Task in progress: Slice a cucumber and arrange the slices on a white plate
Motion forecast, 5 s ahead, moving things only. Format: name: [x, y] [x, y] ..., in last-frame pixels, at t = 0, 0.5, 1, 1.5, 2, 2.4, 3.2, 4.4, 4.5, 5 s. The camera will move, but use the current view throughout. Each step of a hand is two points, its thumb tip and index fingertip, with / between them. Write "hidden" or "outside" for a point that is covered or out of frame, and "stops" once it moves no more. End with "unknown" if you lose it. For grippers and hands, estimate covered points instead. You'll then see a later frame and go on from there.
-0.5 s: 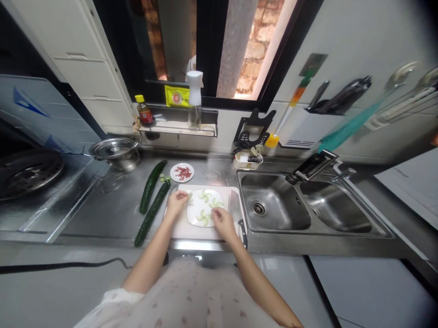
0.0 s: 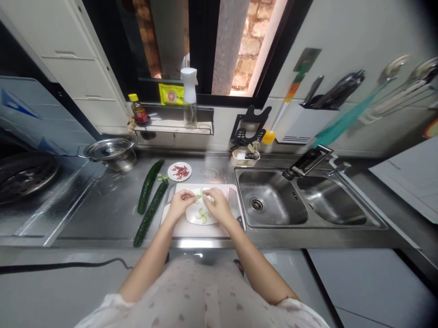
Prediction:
round pale cucumber slice: hidden hidden [181, 195] [187, 194] [193, 193] [193, 193] [192, 196] stops
left hand: [197, 198]/[194, 196] [198, 199]/[195, 195] [195, 196]/[197, 199] [197, 198]/[193, 191] [197, 198]/[192, 186] [195, 198]/[192, 185] [193, 197]/[191, 188] [189, 201]/[193, 195] stops
right hand: [205, 197]/[202, 194] [201, 196]/[200, 199] [201, 196]/[198, 199] [200, 198]/[198, 200] [199, 197]/[199, 200] [199, 197]/[199, 200] [198, 200]/[196, 202] [197, 201]/[196, 204] [197, 202]/[196, 203] [196, 206]/[194, 206]

